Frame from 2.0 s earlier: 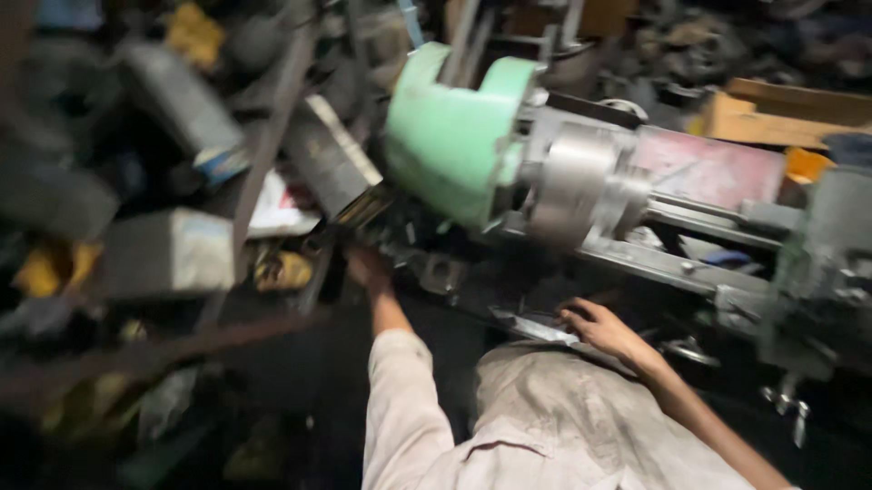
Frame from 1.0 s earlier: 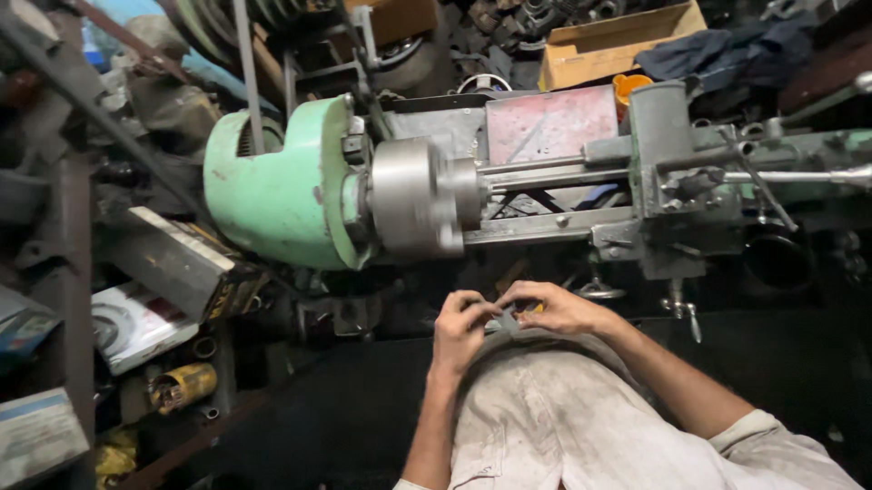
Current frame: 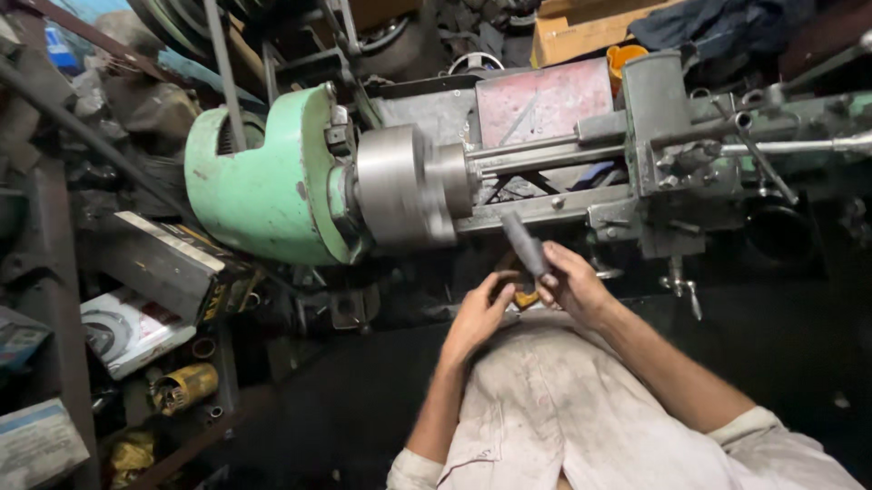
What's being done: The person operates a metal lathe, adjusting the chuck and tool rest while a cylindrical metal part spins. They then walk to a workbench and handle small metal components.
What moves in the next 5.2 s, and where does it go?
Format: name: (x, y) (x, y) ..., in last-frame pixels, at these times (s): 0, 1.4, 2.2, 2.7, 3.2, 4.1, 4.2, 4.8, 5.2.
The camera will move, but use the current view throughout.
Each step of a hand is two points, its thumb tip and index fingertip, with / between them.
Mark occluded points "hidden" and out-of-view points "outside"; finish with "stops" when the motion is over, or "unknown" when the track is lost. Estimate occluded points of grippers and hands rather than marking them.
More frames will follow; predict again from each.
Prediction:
grey piece of emery cloth: (525, 246) (525, 197) (487, 186) (485, 184) (507, 189) (484, 186) stops
left hand: (513, 290)/(513, 279) (371, 304)/(365, 297) (355, 297)/(326, 293) (354, 298)/(326, 294) (353, 298)/(323, 297) (352, 299)/(332, 293) (352, 299)/(332, 294) (352, 302)/(320, 305) (348, 304)/(316, 311)
right hand: (550, 249)/(542, 263) (525, 196)/(524, 180) (489, 189)/(488, 176) (488, 188)/(486, 174) (503, 187)/(502, 174) (488, 188)/(487, 176) stops

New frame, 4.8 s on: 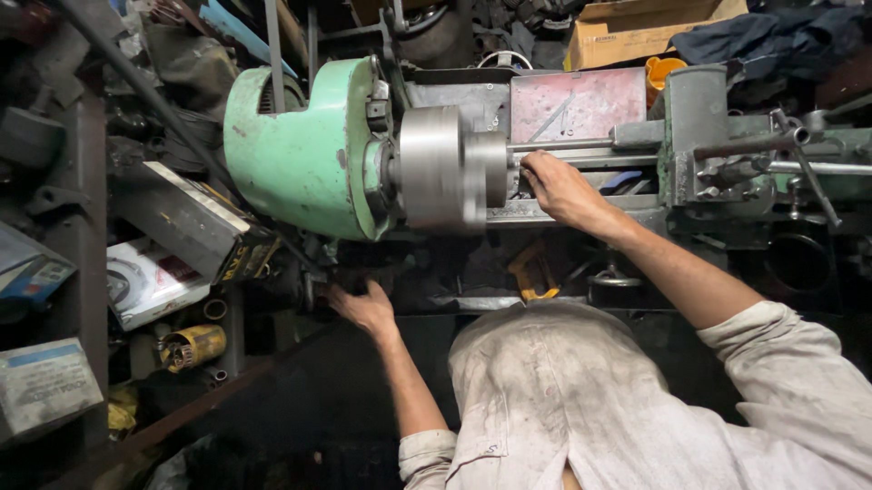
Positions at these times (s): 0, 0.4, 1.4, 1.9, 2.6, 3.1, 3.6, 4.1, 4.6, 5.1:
round steel lathe chuck: (446, 167) (446, 167) (446, 167) (446, 167) (446, 167) (446, 167) (446, 167) (450, 169) (436, 157) (434, 152)
grey piece of emery cloth: (522, 173) (524, 175) (526, 180) (532, 218) (464, 289) hidden hidden hidden hidden hidden
T-handle chuck key: hidden hidden hidden hidden hidden hidden (494, 276) (522, 173) (479, 132) (491, 176)
left hand: (369, 279)/(337, 278) (365, 280)/(333, 284) (377, 272)/(337, 282) (362, 286)/(340, 291) (306, 275)/(284, 275) (325, 288)/(307, 273) (368, 291)/(365, 284) (440, 105)/(419, 81) (419, 180)/(391, 173) (488, 183)/(500, 140)
right hand: (525, 176)/(525, 165) (529, 176)/(529, 166) (527, 175)/(529, 169) (530, 210)/(535, 206) (477, 303)/(460, 288) (452, 295)/(438, 283) (502, 285)/(502, 279) (521, 191)/(524, 178) (489, 156)/(489, 137) (498, 202)/(494, 166)

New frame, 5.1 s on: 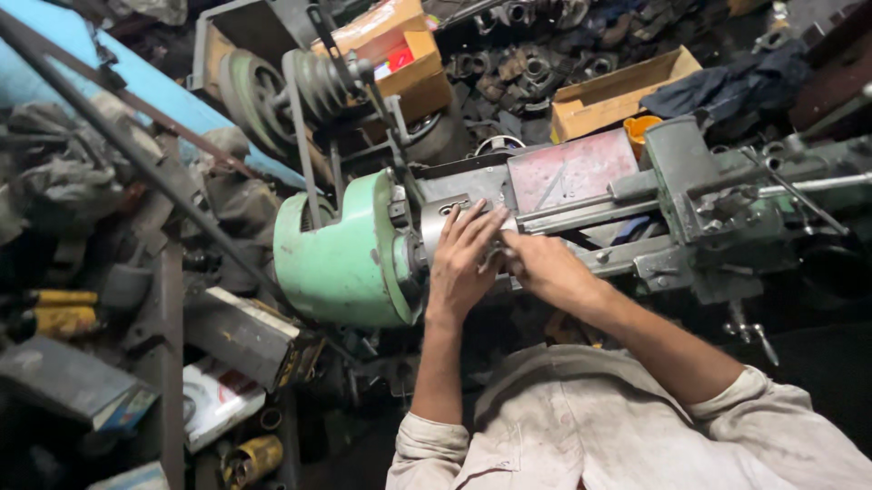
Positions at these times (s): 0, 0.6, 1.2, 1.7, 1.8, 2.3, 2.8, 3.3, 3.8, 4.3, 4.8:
T-handle chuck key: (507, 245) (522, 217) (593, 169) (513, 207) (522, 269) hidden hidden hidden hidden hidden hidden
small cylindrical metal valve guide: (523, 231) (523, 231) (523, 231) (535, 220) (564, 208) (600, 226) (659, 280) (597, 356) outside outside outside
left hand: (505, 252)/(508, 213) (502, 251)/(499, 228) (506, 253)/(499, 238) (515, 225)/(507, 210) (531, 262)/(528, 249) (538, 337)/(526, 316) (607, 323)/(602, 309) (565, 366)/(564, 366) outside outside outside
right hand: (518, 267)/(507, 236) (508, 207)/(510, 194) (590, 171)/(589, 167) (539, 224)/(534, 212) (560, 217)/(558, 201) (574, 229)/(570, 225) (621, 276)/(599, 277) (601, 348)/(589, 345) outside outside outside

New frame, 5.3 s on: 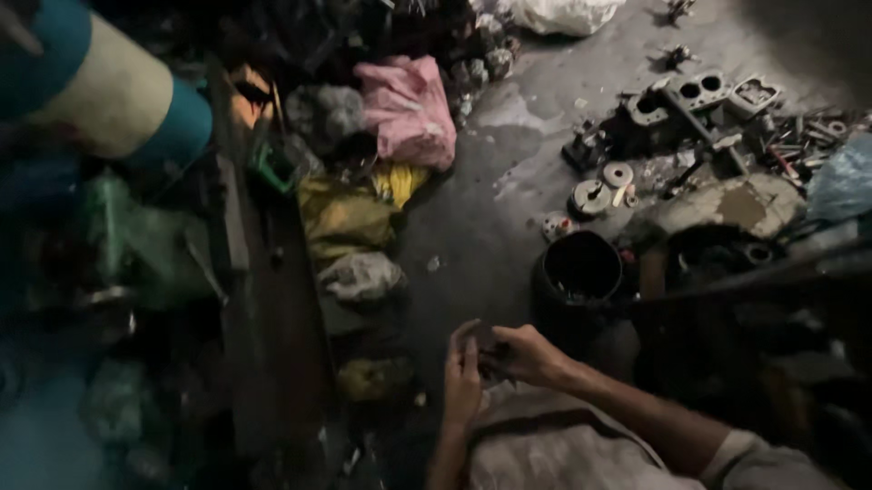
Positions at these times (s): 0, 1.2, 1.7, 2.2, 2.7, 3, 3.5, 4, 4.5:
small cylindrical metal valve guide: (482, 347) outside outside outside outside outside outside outside outside
left hand: (471, 340)/(478, 329) outside outside outside outside outside outside outside outside
right hand: (486, 361)/(487, 351) (578, 70)/(588, 72) (637, 6)/(643, 10) outside outside outside outside outside outside

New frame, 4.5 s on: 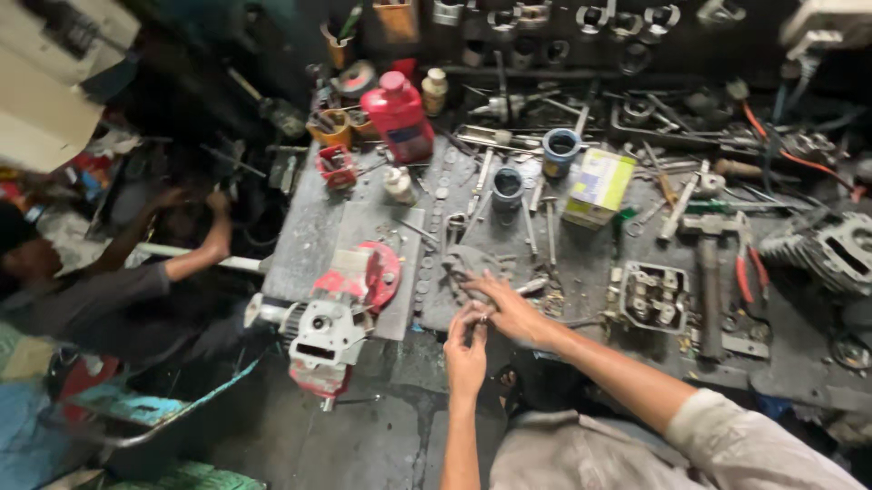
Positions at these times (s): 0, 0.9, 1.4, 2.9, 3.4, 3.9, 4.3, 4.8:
small cylindrical metal valve guide: (478, 317) (686, 320) (695, 266) (725, 265) (737, 252) (677, 269) (651, 246) (757, 223)
square aluminium cylinder head: (654, 297) (654, 297) (654, 297) (619, 256) (646, 295) (670, 302) stops
left hand: (481, 322)/(479, 312) (468, 282)/(465, 277) (464, 274)/(465, 267) (624, 250)/(645, 228) (672, 307)/(629, 268) (676, 270)/(679, 261) (675, 260)/(664, 230) (789, 244)/(795, 228)
right hand: (486, 307)/(468, 287) (693, 322)/(668, 315) (699, 281)/(686, 257) (718, 283)/(716, 254) (741, 274)/(740, 247) (699, 303)/(692, 300) (691, 296)/(684, 293) (721, 242)/(765, 223)

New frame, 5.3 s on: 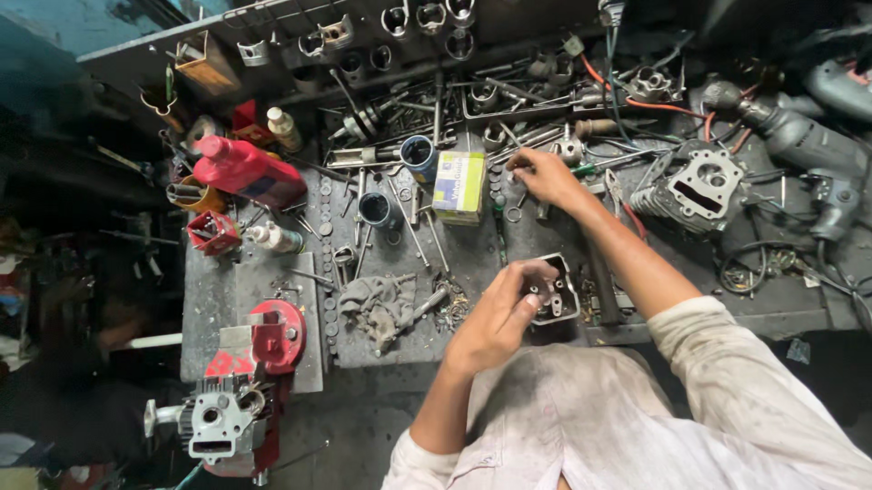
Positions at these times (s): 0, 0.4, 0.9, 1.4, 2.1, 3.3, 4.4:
small cylindrical metal valve guide: (534, 279) (500, 285) (535, 256) (524, 267) (520, 269) (505, 273) hidden
square aluminium cylinder head: (550, 290) (550, 290) (550, 290) (550, 290) (537, 292) (523, 301) (523, 298)
left hand: (531, 298)/(544, 274) (512, 302)/(500, 297) (461, 266)/(446, 255) (467, 281)/(456, 267) (535, 300)/(498, 268) (518, 299)/(499, 275) (513, 297)/(498, 273)
right hand: (516, 170)/(512, 161) (519, 296)/(503, 284) (538, 267)/(532, 258) (535, 276)/(534, 271) (534, 273)/(527, 269) (519, 280)/(518, 273) (563, 273)/(560, 256)

